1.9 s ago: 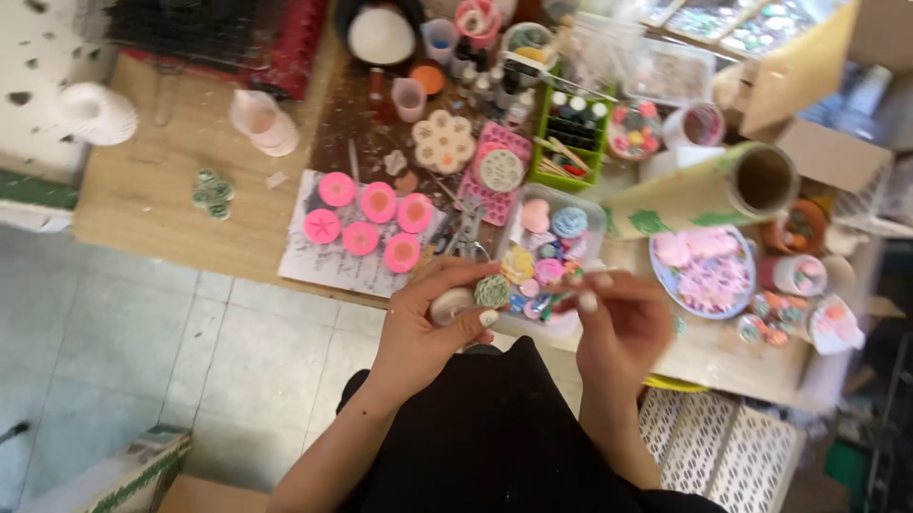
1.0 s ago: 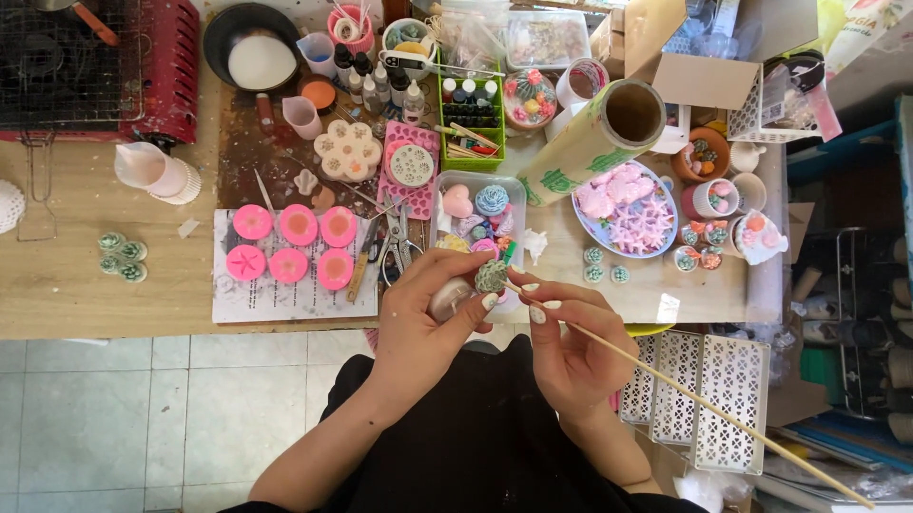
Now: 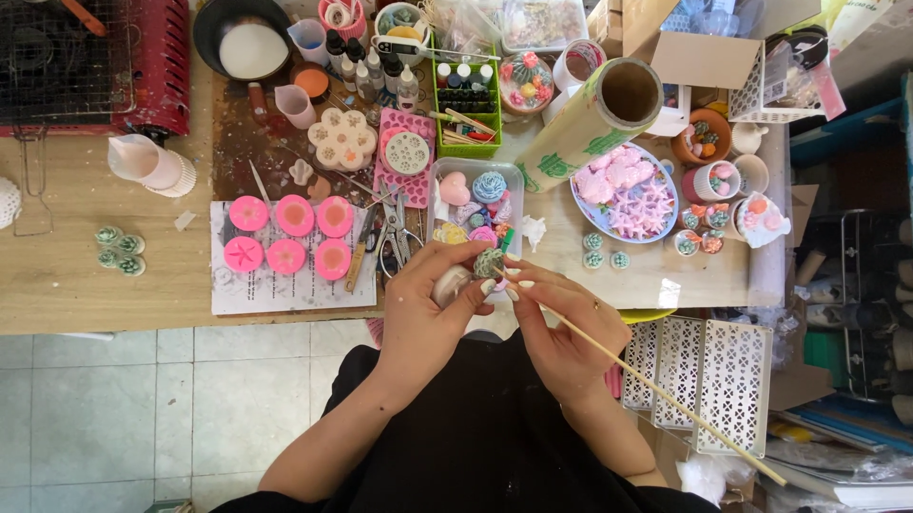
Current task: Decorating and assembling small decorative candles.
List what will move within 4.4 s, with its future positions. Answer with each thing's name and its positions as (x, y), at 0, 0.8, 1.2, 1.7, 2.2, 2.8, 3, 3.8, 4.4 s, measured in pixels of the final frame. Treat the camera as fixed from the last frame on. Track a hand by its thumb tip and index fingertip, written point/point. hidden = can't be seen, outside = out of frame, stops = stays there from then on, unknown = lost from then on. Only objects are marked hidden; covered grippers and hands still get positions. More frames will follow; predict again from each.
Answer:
long wooden skewer: (645, 382) (617, 354) (614, 345) (600, 350) (601, 336) (602, 322) (598, 327) (611, 319) (649, 348)
left hand: (486, 282)/(491, 244) (475, 281)/(479, 246) (475, 278)/(479, 243) (473, 273)/(477, 238) (474, 273)/(476, 240) (481, 270)/(477, 233) (479, 268)/(475, 234) (485, 271)/(483, 236) (488, 279)/(486, 239)
right hand: (514, 285)/(529, 282) (496, 274)/(502, 272) (496, 273)/(503, 271) (507, 278)/(516, 277) (504, 269)/(514, 270) (506, 257)/(513, 261) (502, 262)/(511, 261) (503, 260)/(512, 261) (514, 273)/(527, 270)

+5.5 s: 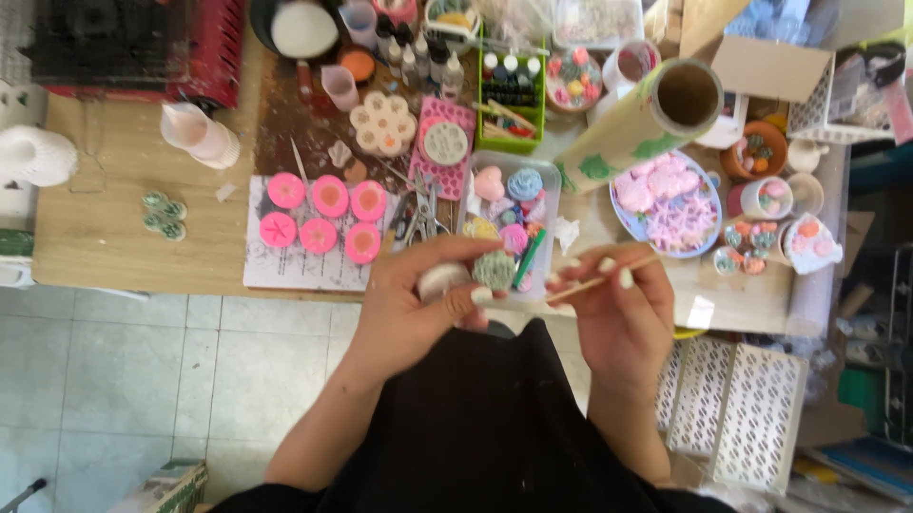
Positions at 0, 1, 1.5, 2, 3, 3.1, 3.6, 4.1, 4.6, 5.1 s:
green succulent wax piece: (494, 271) (476, 302) (418, 259) (344, 246) (447, 290) (440, 278) (406, 267) (353, 249) (353, 264) (396, 271)
white tealight candle in clear cup: (442, 282) (415, 310) (370, 283) (309, 277) (372, 311) (378, 308) (369, 277) (324, 272) (327, 285) (361, 283)
long wooden skewer: (606, 278) (614, 278) hidden hidden hidden hidden hidden hidden hidden (627, 313)
left hand: (485, 290)/(494, 247) (467, 325)/(480, 276) (407, 281)/(412, 237) (339, 266)/(333, 229) (431, 317)/(413, 268) (437, 310)/(414, 260) (399, 279)/(415, 241) (339, 255)/(349, 228) (331, 274)/(357, 240) (370, 286)/(407, 245)
right hand: (624, 277)/(604, 270) (604, 288)/(609, 269) (450, 258)/(456, 246) (429, 236)/(441, 242) (449, 309)/(464, 259) (448, 298)/(458, 255) (461, 194)/(462, 182) (425, 222)/(442, 229) (427, 223)/(439, 228) (532, 294)/(567, 277)

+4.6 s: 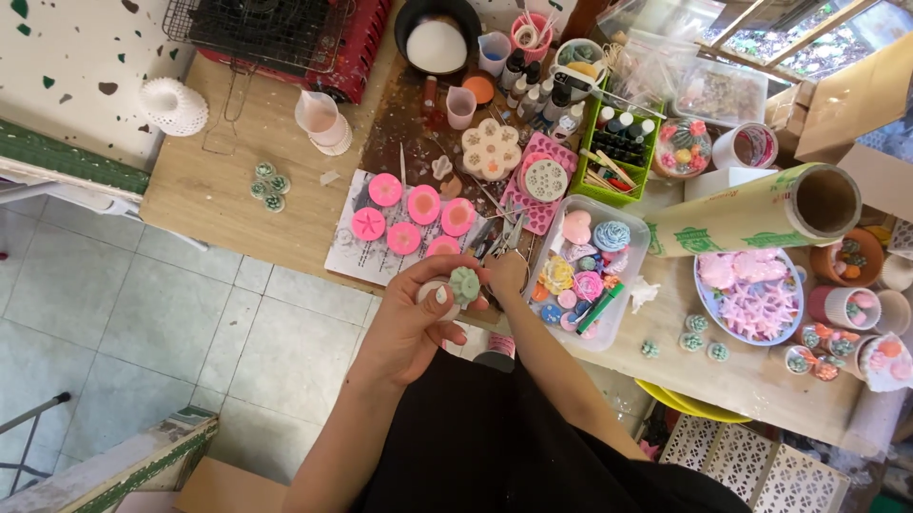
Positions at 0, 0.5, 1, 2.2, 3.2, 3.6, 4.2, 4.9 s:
green succulent wax piece: (464, 285) (513, 304) (538, 315) (540, 316) (541, 389) (534, 319) (556, 325) (543, 300)
white tealight candle in clear cup: (435, 298) (477, 306) (503, 311) (504, 311) (511, 384) (498, 324) (517, 322) (511, 311)
long wooden skewer: hidden (752, 410) (775, 464) (714, 469) (764, 414) (784, 392) (799, 468) (721, 354)
left hand: (447, 289)/(469, 263) (493, 313)/(523, 282) (525, 327)/(547, 294) (531, 328)/(546, 294) (515, 404)/(563, 361) (507, 317)/(546, 298) (538, 325)/(560, 302) (529, 297)/(551, 280)
right hand: (491, 256)/(501, 263) (648, 363)/(690, 357) (655, 389)/(694, 388) (628, 396)/(670, 402) (517, 262)/(517, 259) (710, 384)/(743, 363) (646, 380)/(675, 372) (685, 341)/(706, 339)

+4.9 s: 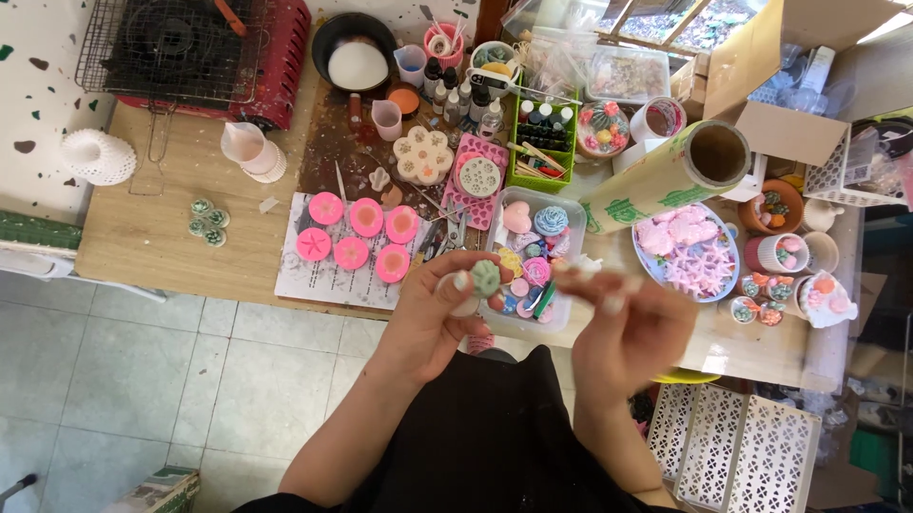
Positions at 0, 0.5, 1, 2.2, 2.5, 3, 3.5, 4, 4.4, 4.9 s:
green succulent wax piece: (485, 278) (506, 307) (538, 287) hidden hidden (675, 311) (642, 301) (657, 301) (652, 298) (649, 299)
white tealight candle in clear cup: (456, 294) (486, 326) (508, 291) (576, 304) (577, 304) (584, 293) (611, 285) (632, 305) stops
left hand: (469, 276)/(492, 259) (479, 295)/(521, 287) (531, 281)/(541, 260) (570, 281)/(602, 279) (570, 279)/(604, 280) (565, 252)/(598, 277) (606, 295)/(609, 264) (629, 331)/(632, 284) stops
right hand: (616, 291)/(635, 286) (549, 278)/(552, 272) (543, 306)/(551, 268) (595, 321)/(600, 304) (597, 321)/(603, 304) (657, 319)/(670, 279) (663, 317)/(635, 279) (664, 324)/(668, 286) (657, 321)/(663, 284) (651, 323)/(662, 286)

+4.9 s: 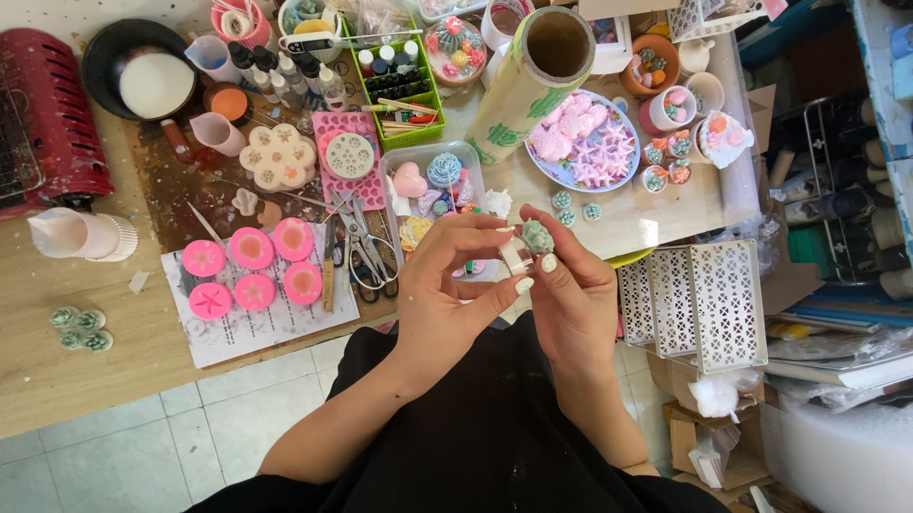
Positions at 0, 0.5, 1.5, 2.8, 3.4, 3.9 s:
green succulent wax piece: (536, 237) (536, 237) (441, 217) (392, 232) (366, 251) (413, 244)
white tealight candle in clear cup: (515, 256) (512, 257) (434, 235) (395, 251) (375, 272) (420, 263)
metal tweezers: hidden hidden hidden hidden (469, 327) (523, 304)
left hand: (521, 279)/(507, 234) (518, 281)/(504, 237) (418, 208)/(441, 199) (369, 229)/(400, 222) (334, 252)/(376, 219) (385, 239)/(427, 222)
right hand: (546, 261)/(545, 217) (545, 262)/(544, 219) (451, 224)/(443, 200) (459, 267)/(456, 260) (463, 293)/(459, 270) (517, 304)/(507, 298)

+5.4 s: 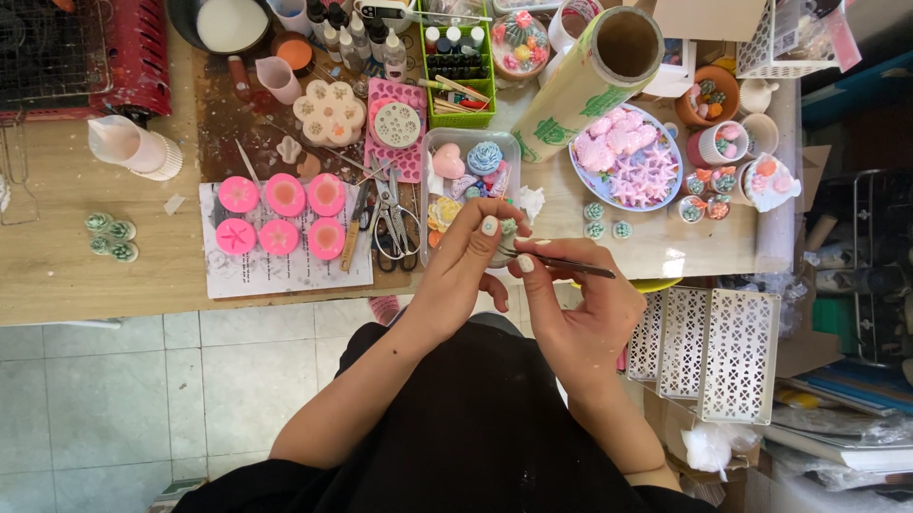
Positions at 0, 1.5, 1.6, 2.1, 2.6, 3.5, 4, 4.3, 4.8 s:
green succulent wax piece: (506, 227) (504, 220) (500, 218) (484, 214) (474, 222) (421, 259) (458, 153) (474, 128) (490, 136)
white tealight candle in clear cup: (498, 249) (501, 243) (499, 242) (497, 244) (501, 245) (461, 288) (496, 194) (497, 178) (488, 178)
metal tweezers: (559, 264) (559, 248) (561, 246) (562, 245) (563, 227) (523, 256) (574, 180) (576, 175) (565, 164)
left hand: (489, 221)/(517, 221) (485, 206)/(516, 212) (477, 198)/(513, 210) (455, 190)/(494, 200) (447, 194)/(505, 204) (397, 232)/(466, 237) (429, 130)/(460, 145) (444, 119)/(483, 108) (456, 122)/(495, 118)
right hand: (527, 257)/(544, 241) (531, 239)/(547, 230) (531, 239)/(549, 230) (533, 239)/(546, 233) (542, 226)/(551, 221) (499, 271)/(503, 262) (545, 180)/(557, 172) (550, 169)/(563, 160) (536, 162)/(549, 153)

